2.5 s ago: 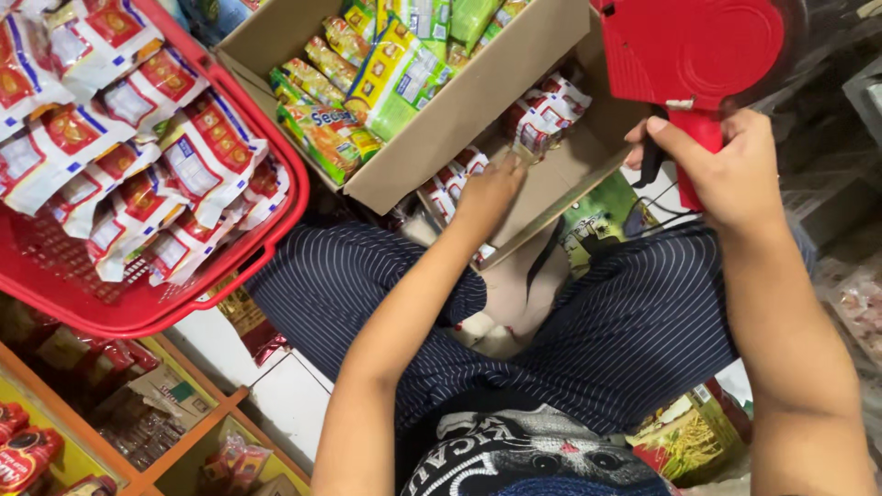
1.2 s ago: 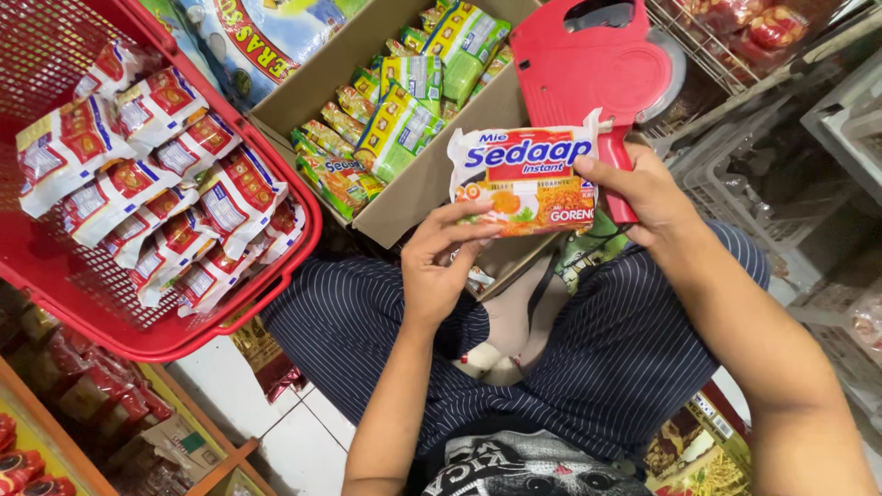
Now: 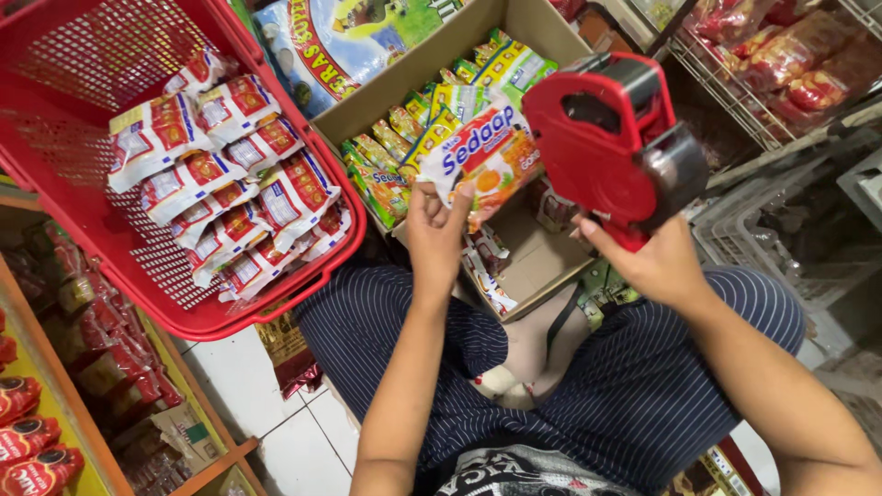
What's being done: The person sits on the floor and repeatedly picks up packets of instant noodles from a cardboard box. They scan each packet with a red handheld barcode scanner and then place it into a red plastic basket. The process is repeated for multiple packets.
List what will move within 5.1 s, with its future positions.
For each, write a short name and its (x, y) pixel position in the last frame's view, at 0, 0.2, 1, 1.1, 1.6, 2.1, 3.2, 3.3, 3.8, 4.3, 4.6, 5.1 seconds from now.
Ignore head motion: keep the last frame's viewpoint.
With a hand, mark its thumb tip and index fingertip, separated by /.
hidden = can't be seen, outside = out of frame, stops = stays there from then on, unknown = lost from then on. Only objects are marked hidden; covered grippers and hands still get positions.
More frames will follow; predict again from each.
red handheld label gun (scanner): (606, 145) (569, 167) (553, 168) (554, 167) (650, 97) (719, 78) (624, 83) (628, 73) (601, 80) (598, 136) (536, 182) (551, 156)
white and red Mie Sedaap noodle packet: (480, 158) (478, 165) (203, 98) (211, 78) stops
white and red Mie Sedaap noodle packet: (560, 164) (560, 164) (560, 164) (560, 164) (560, 164) (563, 178) (580, 174) (568, 173) (524, 197) (474, 161) (450, 163) (269, 121)
left hand: (465, 190)/(451, 193) (478, 187)/(461, 187) (234, 143)/(185, 94) (288, 152)/(239, 102) (546, 233)/(547, 200) (564, 212)/(572, 192) (532, 250)/(526, 236) (534, 257)/(497, 215) (478, 221)/(475, 196) (453, 192)/(430, 179) (447, 195)/(421, 181) (267, 217)/(202, 183)
right hand: (587, 227)/(591, 199) (563, 246)/(566, 217) (570, 237)/(574, 210) (572, 232)/(578, 207) (629, 170)/(631, 157) (684, 154)/(681, 143) (612, 161)/(591, 153) (608, 157)/(590, 150) (588, 181)/(580, 164) (586, 233)/(583, 207) (548, 258)/(547, 230) (557, 240)/(549, 217)

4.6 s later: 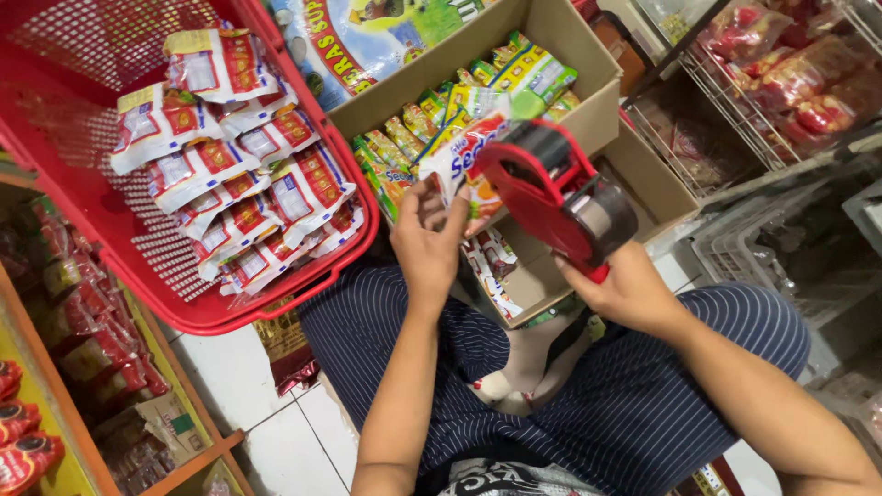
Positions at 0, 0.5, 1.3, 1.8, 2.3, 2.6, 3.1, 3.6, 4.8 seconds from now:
red handheld label gun (scanner): (554, 190) (571, 165) (694, 102) (767, 87) (774, 82) (698, 87) (642, 95) (645, 103) (548, 171)
white and red Mie Sedaap noodle packet: (466, 165) (300, 107) (139, 86) stops
white and red Mie Sedaap noodle packet: (587, 190) (587, 190) (587, 190) (584, 189) (606, 200) (569, 203) (541, 207) (537, 222) (390, 162)
left hand: (462, 198)/(436, 182) (282, 210)/(220, 172) (563, 249)/(568, 214) (587, 221)/(612, 196) (574, 238)/(600, 220) (524, 259)/(521, 259) (491, 257)/(458, 200) (503, 245)/(501, 220) (392, 211)/(372, 203)
right hand: (561, 268)/(562, 240) (571, 251)/(564, 226) (654, 181)/(649, 174) (728, 166)/(719, 157) (729, 160)/(715, 154) (663, 169)/(654, 170) (597, 198)/(598, 175) (597, 212)/(607, 173) (563, 250)/(556, 237)

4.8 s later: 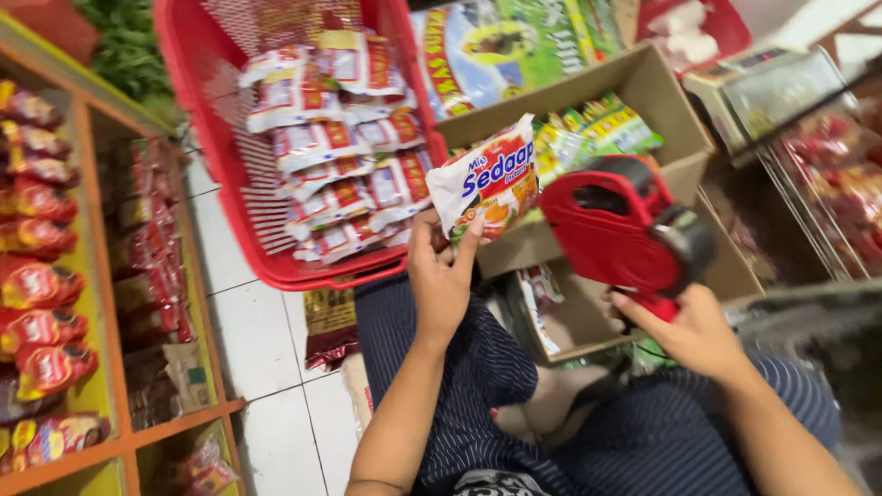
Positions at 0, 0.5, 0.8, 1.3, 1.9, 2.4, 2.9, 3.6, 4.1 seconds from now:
red handheld label gun (scanner): (623, 227) (662, 190) (733, 183) (795, 207) (800, 201) (715, 199) (777, 187) (787, 187) (645, 227)
white and red Mie Sedaap noodle packet: (485, 183) (332, 45) hidden hidden hidden (336, 26) stops
white and red Mie Sedaap noodle packet: (543, 285) (543, 285) (543, 285) (529, 279) (600, 295) (650, 262) (663, 255) (580, 210) (564, 183)
left hand: (476, 226)/(459, 215) (373, 113)/(335, 51) (537, 230)/(532, 185) (564, 298)/(571, 285) (591, 302)/(605, 287) (621, 301)/(648, 274) (587, 270)/(578, 231) (550, 229)/(538, 221) (562, 212)/(545, 212)
right hand: (621, 306)/(615, 292) (648, 268)/(641, 255) (697, 247)/(699, 235) (764, 253)/(757, 242) (768, 249)/(757, 245) (715, 259)/(684, 259) (715, 258)/(709, 231) (718, 265)/(710, 256) (634, 306)/(634, 292)

